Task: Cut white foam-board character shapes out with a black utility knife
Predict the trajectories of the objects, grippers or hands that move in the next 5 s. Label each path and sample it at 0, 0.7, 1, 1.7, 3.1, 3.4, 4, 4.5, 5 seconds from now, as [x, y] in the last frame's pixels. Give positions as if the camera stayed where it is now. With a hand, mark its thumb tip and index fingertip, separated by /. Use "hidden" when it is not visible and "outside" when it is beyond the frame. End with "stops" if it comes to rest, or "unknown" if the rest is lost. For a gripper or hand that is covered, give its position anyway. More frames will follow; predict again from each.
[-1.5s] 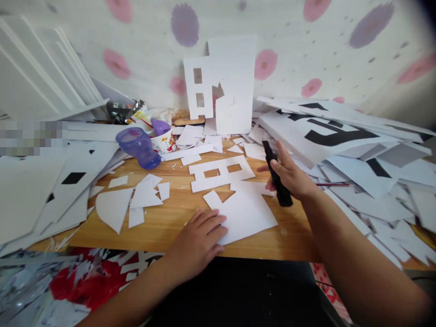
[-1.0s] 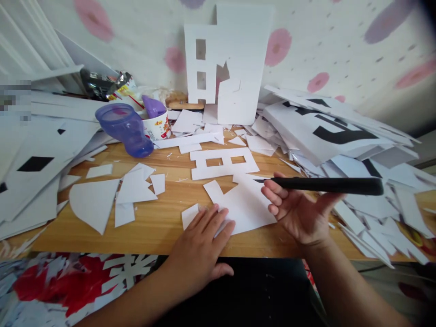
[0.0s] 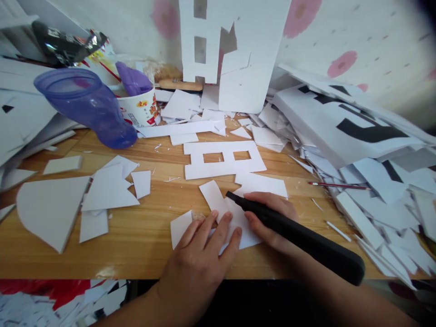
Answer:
black utility knife: [293, 233] [290, 247] [291, 250] [301, 267] [334, 278] [378, 214] [295, 175] [291, 175] [287, 171]
left hand: [229, 251]/[240, 232] [231, 248]/[240, 230] [232, 248]/[241, 231] [231, 250]/[240, 232] [228, 250]/[240, 232] [224, 253]/[239, 233] [230, 255]/[240, 232] [230, 252]/[242, 233] [236, 249]/[249, 231]
right hand: [247, 212]/[244, 201] [250, 223]/[242, 208] [251, 225]/[242, 210] [260, 236]/[252, 221] [281, 250]/[273, 235] [339, 209]/[337, 190] [258, 188]/[266, 190] [250, 190]/[261, 190] [251, 192]/[261, 193]

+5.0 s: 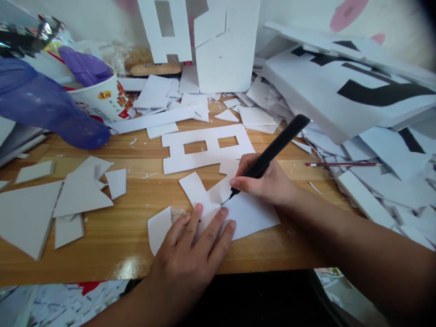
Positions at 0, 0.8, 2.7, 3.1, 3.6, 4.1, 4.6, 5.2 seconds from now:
black utility knife: [269, 154] [274, 150] [310, 196] [306, 196] [303, 216] [297, 224] [314, 241] [337, 153]
left hand: [218, 244]/[233, 224] [214, 244]/[232, 225] [228, 222]/[230, 193] [228, 222]/[230, 193] [230, 221]/[230, 195] [235, 242]/[233, 196] [237, 240]/[234, 195] [232, 240]/[232, 196]
right hand: [228, 183]/[241, 183] [233, 176]/[248, 178] [256, 182]/[254, 170] [252, 185]/[251, 174] [248, 192]/[247, 182] [249, 196]/[247, 188] [259, 207]/[256, 196] [273, 173]/[271, 160]

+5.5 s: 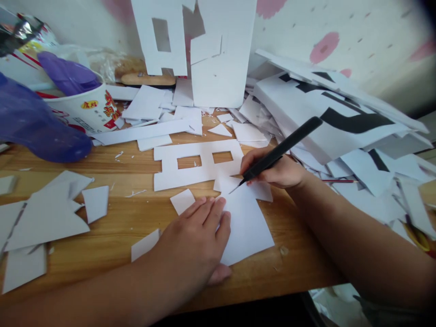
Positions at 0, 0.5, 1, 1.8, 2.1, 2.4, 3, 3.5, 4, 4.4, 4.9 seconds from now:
black utility knife: [279, 151] [268, 149] [275, 142] [266, 148] [260, 146] [258, 145] [250, 144] [243, 142] [239, 142] stops
left hand: [227, 269]/[226, 217] [231, 268]/[228, 217] [229, 273]/[227, 217] [226, 262]/[227, 221] stops
right hand: [250, 183]/[243, 175] [245, 184]/[237, 176] [255, 168]/[249, 155] [235, 168]/[241, 172] [234, 169]/[241, 168] [232, 170]/[239, 168] [221, 171]/[233, 169] [219, 173]/[229, 172] [218, 170]/[227, 169] [218, 167]/[227, 166] [218, 166]/[226, 165]

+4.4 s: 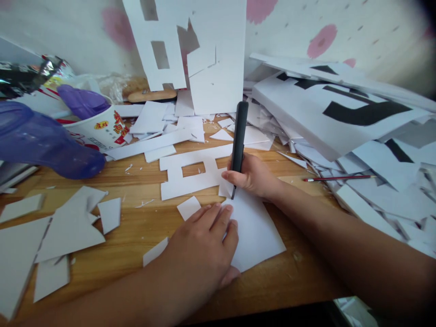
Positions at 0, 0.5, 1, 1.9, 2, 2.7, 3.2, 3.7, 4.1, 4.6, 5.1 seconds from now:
black utility knife: [239, 146] [239, 147] [240, 146] [290, 171] [297, 175] [309, 190] [310, 189] [311, 197] [320, 201] [331, 200] [329, 190]
left hand: [238, 266]/[234, 225] [237, 267]/[234, 225] [236, 268]/[233, 225] [233, 260]/[234, 223] [233, 261]/[234, 223] [231, 256]/[234, 221] [239, 278]/[237, 220] [238, 270]/[238, 223] [238, 267]/[239, 222] stops

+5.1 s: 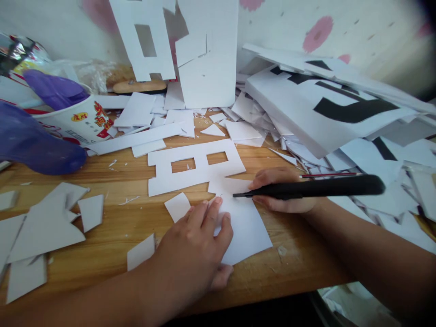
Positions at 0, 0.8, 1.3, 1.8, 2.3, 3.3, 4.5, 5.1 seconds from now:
black utility knife: [312, 188] [313, 255] [310, 259] [300, 274] [306, 291] outside [310, 249] [299, 234]
notched white foam-board piece: [210, 230] [209, 232] [207, 231] [208, 233] [209, 229] [209, 230] [207, 243] [205, 240]
left hand: [221, 261]/[226, 218] [227, 259]/[229, 219] [229, 257]/[232, 215] [230, 252]/[231, 214] [232, 251]/[232, 212] [231, 251]/[230, 213] [199, 313]/[216, 282] [197, 304]/[217, 276]
right hand: [259, 200]/[253, 195] [253, 219]/[260, 206] [253, 220]/[254, 209] [253, 227]/[252, 217] [255, 237]/[256, 228] [266, 270]/[266, 256] [258, 243]/[254, 236] [238, 230]/[250, 239]

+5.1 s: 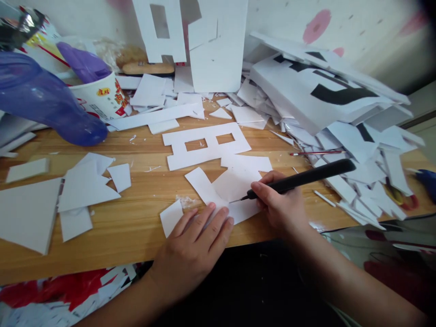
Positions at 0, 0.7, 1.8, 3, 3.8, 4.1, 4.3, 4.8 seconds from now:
black utility knife: [297, 180] [324, 183] [337, 183] [300, 182] [303, 177] [307, 174] [311, 170] [317, 162]
right hand: [250, 182]/[258, 192] [279, 175]/[284, 186] [321, 175]/[309, 184] [247, 190]/[255, 193] [250, 186]/[259, 192] [256, 186]/[263, 188] [262, 181]/[268, 185] [270, 176]/[275, 179]

